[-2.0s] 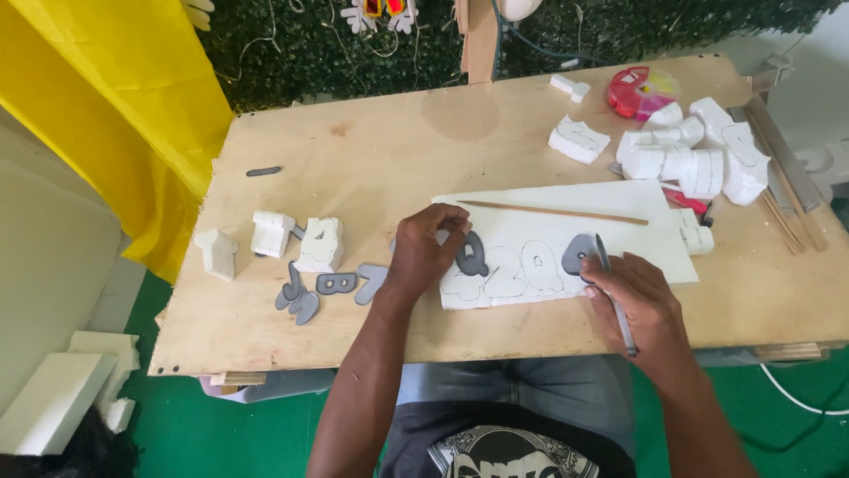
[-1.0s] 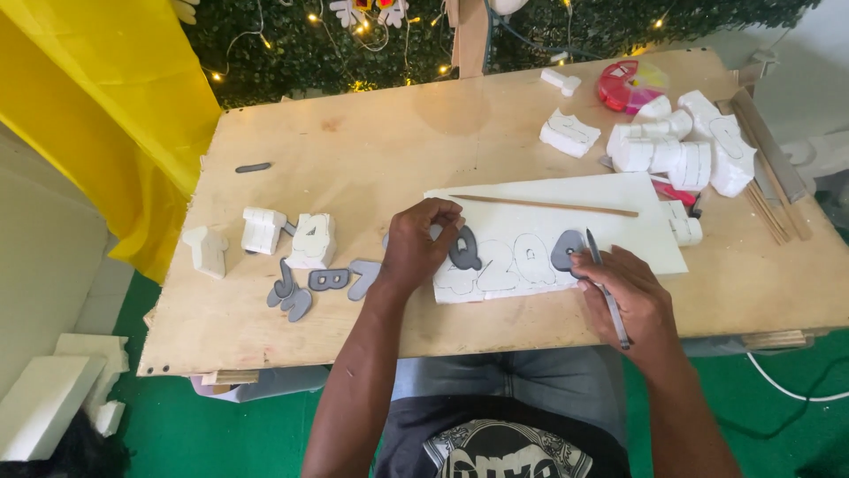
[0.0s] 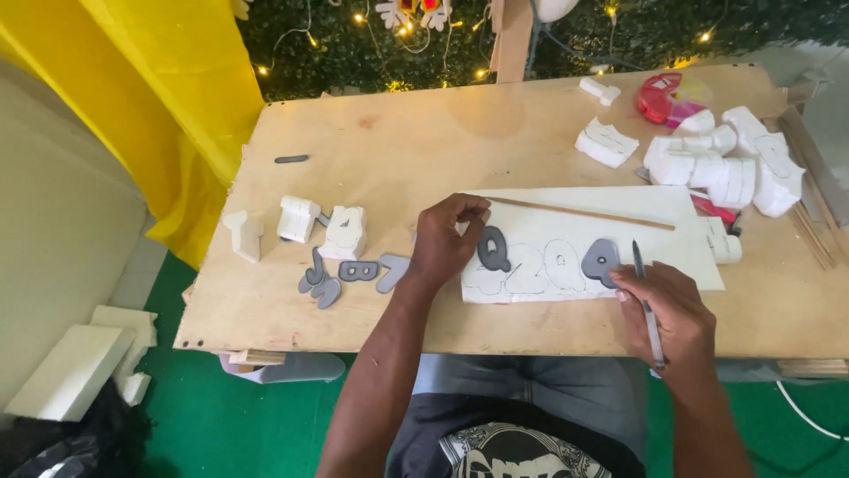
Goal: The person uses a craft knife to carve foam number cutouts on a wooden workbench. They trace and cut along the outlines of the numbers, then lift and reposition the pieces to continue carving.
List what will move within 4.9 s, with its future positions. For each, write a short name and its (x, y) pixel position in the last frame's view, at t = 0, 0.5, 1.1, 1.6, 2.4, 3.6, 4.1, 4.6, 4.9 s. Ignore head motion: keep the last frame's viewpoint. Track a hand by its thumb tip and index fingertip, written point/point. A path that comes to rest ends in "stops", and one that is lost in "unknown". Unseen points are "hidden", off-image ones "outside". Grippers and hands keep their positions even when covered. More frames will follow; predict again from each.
ballpoint pen: (647, 304) (647, 300) (653, 300) (651, 303) (654, 302) (676, 295) (645, 310) (676, 306) (663, 308)
gray number 2 cutout: hidden (431, 247) (431, 247) (436, 251) (434, 249) (623, 263) (600, 263) (600, 263) (576, 268)
gray number 4 cutout: (601, 262) (601, 262) (601, 262) (601, 262) (601, 262) (644, 253) (646, 254) (620, 257) (618, 257)
white foam sheet with traced outlines: (585, 244) (585, 244) (585, 244) (585, 244) (585, 244) (585, 244) (584, 249) (558, 250) (557, 251)
left hand: (483, 216)/(486, 208) (416, 183)/(413, 174) (395, 230)/(396, 219) (440, 269)/(431, 231) (439, 268)/(426, 223) (604, 283)/(610, 293) (569, 306)/(574, 254) (536, 305)/(544, 255) (577, 337)/(583, 292)
right hand: (625, 290)/(619, 275) (625, 292)/(622, 272) (627, 289)/(623, 272) (627, 292)/(624, 274) (626, 293)/(628, 274) (662, 285)/(655, 269) (632, 295)/(619, 284) (662, 288)/(651, 276) (641, 294)/(638, 279)

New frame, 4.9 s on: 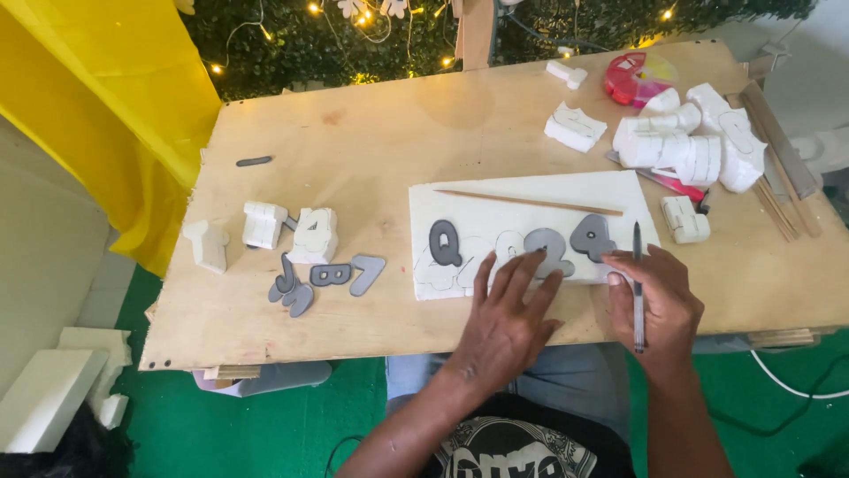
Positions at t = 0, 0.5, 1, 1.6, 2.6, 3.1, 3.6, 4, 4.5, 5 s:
ballpoint pen: (638, 285) (629, 282) (618, 294) (597, 308) (608, 303) (608, 300) (611, 300) (618, 272) (592, 259) (592, 254)
gray number 2 cutout: (547, 252) (540, 252) (552, 252) (557, 254) stops
left hand: (557, 321)/(559, 276) (591, 337)/(577, 283) (583, 332)/(570, 282) (517, 287)/(548, 233) (535, 306)/(552, 275) (529, 312)/(550, 277) (524, 318)/(550, 280) (526, 316)/(549, 280) (530, 316)/(550, 266) (520, 286)/(549, 227)
right hand: (616, 273)/(613, 258) (607, 271)/(602, 257) (596, 287)/(590, 273) (576, 302)/(565, 289) (587, 298)/(575, 285) (587, 290)/(579, 278) (590, 293)/(580, 281) (590, 269)/(584, 250) (567, 268)/(561, 244) (564, 268)/(561, 243)

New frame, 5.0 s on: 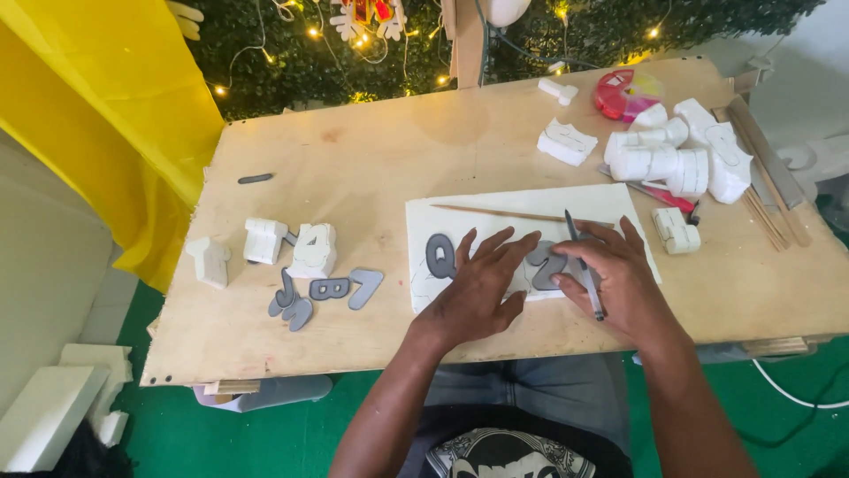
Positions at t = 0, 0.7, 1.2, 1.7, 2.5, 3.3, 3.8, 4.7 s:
ballpoint pen: (582, 264) (584, 265) (584, 265) (606, 262) (591, 273) (596, 274) (598, 273) (606, 268)
left hand: (513, 296)/(539, 239) (533, 280)/(548, 260) (534, 284)/(549, 260) (532, 281)/(548, 274) (531, 285)/(550, 274) (537, 280)/(551, 241) (536, 280)/(550, 230) (546, 280)/(547, 265)
right hand: (556, 278)/(553, 254) (555, 277)/(554, 255) (554, 277)/(556, 254) (581, 271)/(571, 252) (564, 288)/(563, 256) (567, 287)/(568, 252) (569, 285)/(569, 252) (580, 268)/(576, 245)

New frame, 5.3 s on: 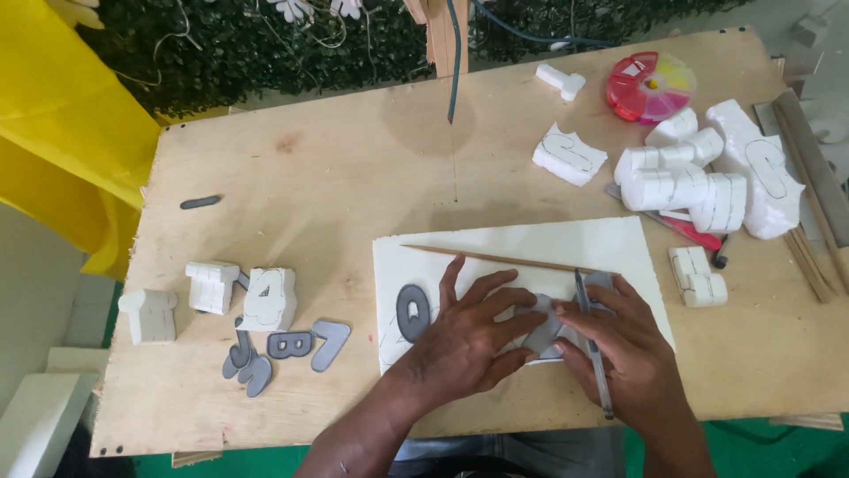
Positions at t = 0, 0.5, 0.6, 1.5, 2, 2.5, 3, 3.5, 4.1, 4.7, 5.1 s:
ballpoint pen: (593, 343) (598, 341) (607, 344) (626, 392) (605, 404) (605, 403) (615, 396) (644, 389) (651, 382) (607, 367) (611, 362)
right hand: (558, 345)/(561, 314) (565, 339)/(564, 311) (578, 336)/(570, 311) (583, 388)/(586, 367) (564, 397)/(570, 383) (565, 396)/(568, 384) (580, 395)/(581, 381) (604, 390)/(604, 374) (613, 381)/(608, 368) (571, 372)/(567, 364) (578, 367)/(577, 357)

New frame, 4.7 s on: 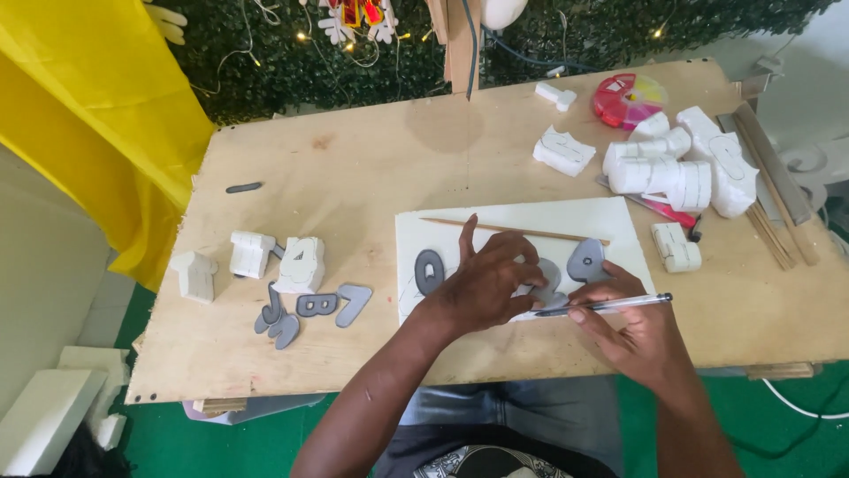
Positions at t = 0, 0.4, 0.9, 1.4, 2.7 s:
ballpoint pen: (604, 305) (607, 304) (635, 301) (642, 297) (627, 287)
right hand: (573, 311)/(569, 308) (579, 309)/(578, 304) (603, 308)/(603, 298) (609, 302)/(608, 291) (596, 292)/(597, 284)

